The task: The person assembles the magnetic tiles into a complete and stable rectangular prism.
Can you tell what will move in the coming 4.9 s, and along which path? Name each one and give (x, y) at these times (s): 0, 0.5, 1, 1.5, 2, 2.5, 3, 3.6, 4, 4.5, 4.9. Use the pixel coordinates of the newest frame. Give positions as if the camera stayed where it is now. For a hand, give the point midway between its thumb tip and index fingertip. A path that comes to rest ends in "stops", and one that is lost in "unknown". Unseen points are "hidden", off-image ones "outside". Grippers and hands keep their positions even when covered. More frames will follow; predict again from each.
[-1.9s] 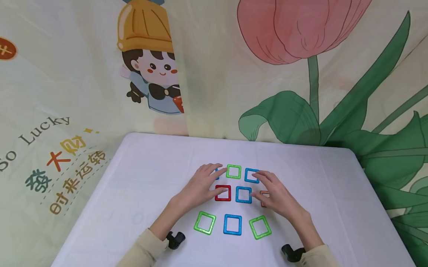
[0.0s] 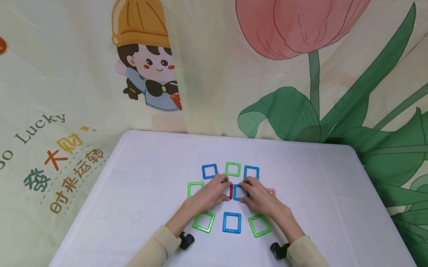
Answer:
green square magnetic tile: (195, 190) (195, 190) (197, 189) (198, 189) (204, 188) (209, 186) (212, 185) (216, 186) stops
left hand: (220, 189) (218, 188) (194, 187) (191, 186) (197, 186) (203, 185) (206, 183) (209, 183) (210, 177) stops
right hand: (227, 191) (227, 191) (226, 191) (226, 190) (226, 191) (226, 190) (227, 190) (227, 190) (227, 190) (225, 192) (220, 206)

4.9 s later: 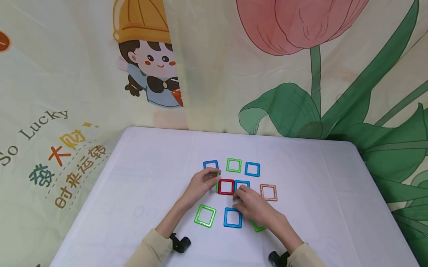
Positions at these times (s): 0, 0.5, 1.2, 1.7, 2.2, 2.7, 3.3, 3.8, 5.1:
blue square magnetic tile: (233, 217) (233, 217) (232, 209) (229, 202) (226, 196) (225, 191) stops
right hand: (221, 202) (219, 208) (217, 199) (215, 194) (212, 191) (211, 188) (211, 188) (217, 189) (243, 210)

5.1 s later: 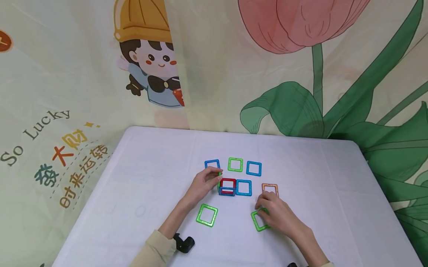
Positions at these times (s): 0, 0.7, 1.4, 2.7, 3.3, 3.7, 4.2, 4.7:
green square magnetic tile: (261, 220) (260, 216) (255, 208) (247, 197) (244, 192) stops
right hand: (245, 210) (244, 207) (241, 200) (232, 191) (230, 190) (231, 190) (239, 189) (250, 191)

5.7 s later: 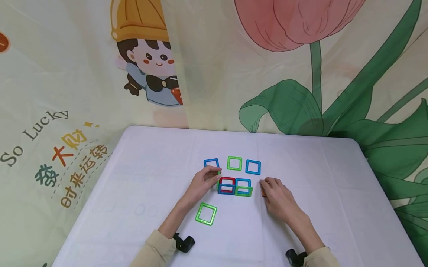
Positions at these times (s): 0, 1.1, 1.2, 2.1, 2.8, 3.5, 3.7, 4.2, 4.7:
blue square magnetic tile: (243, 186) (243, 186) (243, 186) (243, 186) (243, 186) (243, 186) (243, 188) (237, 197) (230, 199)
green square magnetic tile: (219, 181) (219, 181) (219, 181) (219, 181) (219, 181) (219, 178) (220, 175) (226, 172) (230, 172)
blue square magnetic tile: (227, 190) (227, 190) (227, 190) (227, 190) (227, 190) (227, 189) (225, 186) (223, 184) (222, 183)
green square magnetic tile: (243, 191) (243, 191) (243, 191) (243, 191) (243, 191) (243, 192) (241, 193) (229, 200) (222, 198)
orange square magnetic tile: (265, 190) (260, 187) (260, 186) (254, 184) (253, 184) (253, 185) (251, 190) (241, 204) (230, 208)
right hand: (251, 187) (247, 184) (246, 184) (243, 182) (240, 182) (240, 185) (240, 189) (236, 205) (230, 210)

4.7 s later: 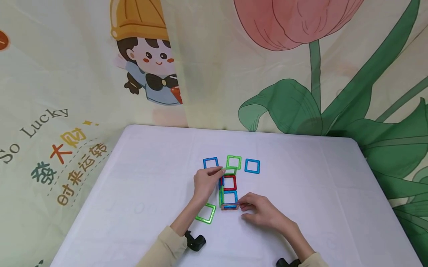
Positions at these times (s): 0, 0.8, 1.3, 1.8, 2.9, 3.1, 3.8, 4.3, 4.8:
blue square magnetic tile: (252, 166) (252, 166) (251, 166) (251, 168) (242, 178) (240, 178) stops
right hand: (228, 208) (241, 170) (238, 165) (238, 166) (230, 176) (227, 177) (225, 176) (229, 168) (224, 160)

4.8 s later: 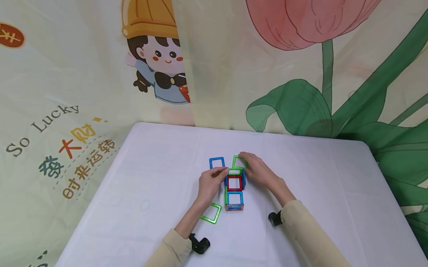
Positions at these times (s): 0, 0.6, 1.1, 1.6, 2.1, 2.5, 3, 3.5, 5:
blue square magnetic tile: (235, 199) (235, 199) (235, 199) (235, 199) (235, 199) (235, 199) (235, 199) (235, 199) (246, 190)
green square magnetic tile: (235, 171) (235, 172) (235, 172) (235, 172) (234, 171) (235, 171) (235, 171) (235, 171) (221, 183)
blue square magnetic tile: (225, 182) (225, 182) (225, 182) (225, 182) (225, 182) (225, 182) (225, 182) (225, 182) (228, 194)
green square magnetic tile: (226, 197) (226, 197) (226, 197) (226, 197) (226, 197) (226, 197) (226, 197) (226, 197) (245, 197)
orange square magnetic tile: (234, 208) (234, 208) (234, 208) (234, 208) (234, 208) (234, 208) (234, 208) (234, 208) (256, 190)
blue square magnetic tile: (244, 179) (244, 179) (244, 179) (244, 179) (244, 179) (244, 179) (244, 179) (244, 179) (230, 176)
green square magnetic tile: (240, 162) (242, 164) (250, 167) (254, 175) (252, 188) (249, 196) (244, 196) (244, 196) (247, 181)
left hand: (217, 168) (217, 168) (217, 168) (217, 168) (217, 168) (217, 168) (218, 167) (218, 167) (211, 183)
right hand: (230, 161) (231, 163) (235, 165) (240, 172) (239, 185) (238, 194) (234, 194) (234, 195) (243, 180)

